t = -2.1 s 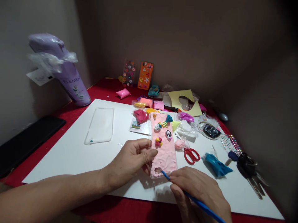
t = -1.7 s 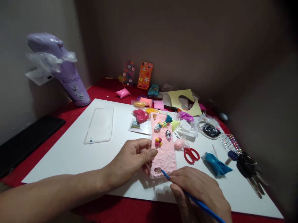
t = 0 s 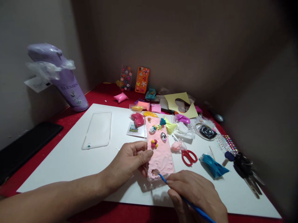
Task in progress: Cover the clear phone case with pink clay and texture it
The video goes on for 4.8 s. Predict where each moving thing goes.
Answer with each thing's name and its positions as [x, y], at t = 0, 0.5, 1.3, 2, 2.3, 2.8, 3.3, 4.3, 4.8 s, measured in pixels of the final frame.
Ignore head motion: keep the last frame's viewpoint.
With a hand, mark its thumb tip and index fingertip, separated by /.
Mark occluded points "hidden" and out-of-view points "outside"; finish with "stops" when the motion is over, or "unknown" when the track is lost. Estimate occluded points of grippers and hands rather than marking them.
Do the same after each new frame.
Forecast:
blue plastic sculpting tool: [187, 201] [189, 199] [190, 199] [190, 198] [187, 201] [186, 200] [190, 199] [189, 183] [190, 185]
left hand: [158, 151]/[156, 160] [158, 152]/[154, 160] [158, 151]/[148, 160] [158, 151]/[154, 161] [158, 151]/[153, 160] [158, 151]/[154, 161] [158, 151]/[153, 162] [156, 148]/[153, 159] [155, 148]/[153, 159]
right hand: [173, 188]/[168, 187] [173, 187]/[168, 186] [176, 185]/[171, 186] [174, 184]/[170, 187] [172, 187]/[169, 187] [170, 185]/[167, 188] [173, 185]/[169, 187] [176, 178]/[172, 177] [178, 180]/[173, 180]

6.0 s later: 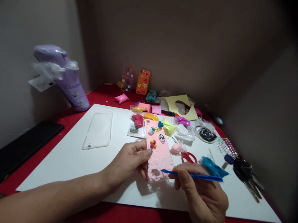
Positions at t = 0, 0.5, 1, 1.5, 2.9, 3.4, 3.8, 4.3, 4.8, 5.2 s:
phone case covered in pink clay: [158, 149] [158, 150] [158, 149] [158, 150] [158, 153] [158, 154] [159, 154] [158, 155] [159, 158] [157, 152]
blue plastic sculpting tool: [192, 175] [189, 181] [189, 180] [189, 177] [185, 185] [185, 186] [183, 189] [180, 190] [170, 195] [185, 176]
left hand: [155, 149]/[153, 160] [155, 149]/[153, 161] [155, 149]/[153, 161] [156, 149]/[153, 161] [158, 152]/[153, 164] [157, 153]/[153, 165] [157, 154]/[154, 166] [158, 156]/[153, 166] [163, 160]/[155, 169] [157, 153]/[153, 163]
right hand: [182, 171]/[177, 174] [177, 178]/[173, 179] [177, 177]/[174, 176] [177, 173]/[174, 175] [174, 181]/[170, 183] [172, 180]/[168, 183] [170, 185]/[167, 187] [166, 185]/[161, 187] [158, 188]/[153, 190] [166, 176]/[161, 176]

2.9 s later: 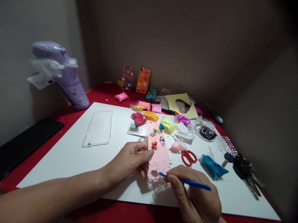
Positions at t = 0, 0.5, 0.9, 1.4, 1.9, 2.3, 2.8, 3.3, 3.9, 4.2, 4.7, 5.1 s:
phone case covered in pink clay: [158, 151] [158, 151] [159, 152] [159, 153] [159, 155] [157, 149] [156, 145] [155, 143] stops
blue plastic sculpting tool: [185, 181] [185, 182] [183, 185] [180, 186] [170, 191] [185, 173] [195, 168] [190, 173] [186, 171] [188, 170] [189, 171] [188, 191]
left hand: [158, 150]/[153, 162] [157, 151]/[153, 162] [158, 152]/[154, 163] [158, 153]/[153, 163] [163, 157]/[155, 166] [157, 150]/[154, 161] [155, 147]/[154, 155] [154, 145]/[157, 149] [153, 144]/[156, 150] [153, 145]/[157, 147] [155, 144]/[157, 147] [155, 145]/[155, 149]
right hand: [174, 178]/[170, 179] [172, 177]/[168, 180] [170, 182]/[167, 183] [166, 182]/[161, 184] [158, 185]/[153, 187] [166, 173]/[162, 173] [172, 162]/[173, 165] [171, 167]/[171, 172] [170, 168]/[170, 172] [171, 167]/[172, 171] [171, 168]/[171, 171] [169, 181]/[166, 179]

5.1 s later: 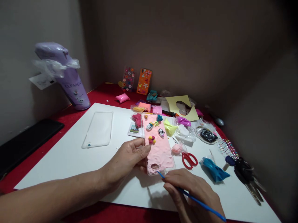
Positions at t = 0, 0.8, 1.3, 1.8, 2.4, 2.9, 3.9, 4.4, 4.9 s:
phone case covered in pink clay: [157, 144] [159, 145] [160, 145] [160, 146] [160, 146] [160, 146] [160, 148] [160, 150] [160, 153]
blue plastic sculpting tool: [190, 196] [184, 200] [182, 201] [182, 201] [180, 205] [181, 204] [178, 205] [176, 208] [175, 208]
left hand: [156, 147]/[156, 151] [157, 150]/[151, 156] [158, 151]/[152, 157] [159, 151]/[155, 157] [159, 151]/[152, 158] [159, 151]/[154, 158] [158, 151]/[157, 158] [159, 153]/[160, 158] [160, 156]/[157, 162]
right hand: [170, 184]/[167, 182] [166, 187]/[162, 185] [164, 189]/[161, 186] [165, 188]/[161, 185] [164, 192]/[161, 189] [164, 189]/[161, 186] [162, 192]/[160, 190] [159, 194]/[158, 192] [159, 195]/[157, 192]

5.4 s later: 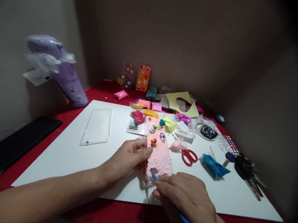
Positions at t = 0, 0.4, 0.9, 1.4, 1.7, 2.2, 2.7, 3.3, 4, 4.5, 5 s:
phone case covered in pink clay: [158, 147] [158, 144] [158, 143] [158, 141] [158, 140] [158, 142] [159, 142] stops
blue plastic sculpting tool: [174, 204] [177, 203] [177, 202] [179, 200] [186, 197] [185, 198] [185, 198] [187, 198] [183, 201] [182, 203] [178, 203]
right hand: [158, 191]/[157, 188] [164, 192]/[160, 187] [164, 190]/[160, 185] [166, 189]/[162, 186] [167, 184]/[166, 184] [165, 183]/[166, 184] [165, 184]/[166, 186] [165, 184]/[165, 184] [164, 187]/[166, 188] [162, 189]/[164, 190] [159, 189]/[159, 188]

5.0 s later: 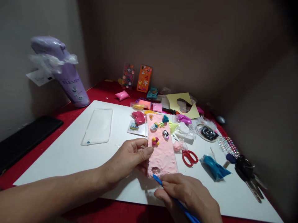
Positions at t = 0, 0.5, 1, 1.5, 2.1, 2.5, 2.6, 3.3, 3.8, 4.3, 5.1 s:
phone case covered in pink clay: [161, 145] [161, 145] [161, 147] [161, 148] [161, 152] [161, 153] [161, 153] [160, 151] [160, 152] [162, 154] [161, 154]
blue plastic sculpting tool: [179, 203] [178, 205] [177, 206] [175, 208] [172, 210] [171, 210] [171, 210] [177, 208] [174, 209] [168, 207] [169, 208]
left hand: [159, 149]/[153, 157] [158, 149]/[152, 157] [158, 150]/[154, 158] [159, 151]/[156, 159] [160, 153]/[154, 161] [161, 154]/[155, 162] [161, 154]/[156, 162] [160, 154]/[154, 161] [161, 153]/[155, 161] [161, 154]/[158, 163] [161, 155]/[158, 163]
right hand: [160, 189]/[160, 189] [160, 190]/[160, 189] [162, 192]/[162, 192] [158, 194]/[160, 193] [154, 195]/[159, 196] [157, 192]/[160, 197] [156, 193]/[160, 198] [161, 193]/[162, 193] [157, 195]/[160, 195] [153, 197]/[159, 195] [153, 195]/[157, 195]

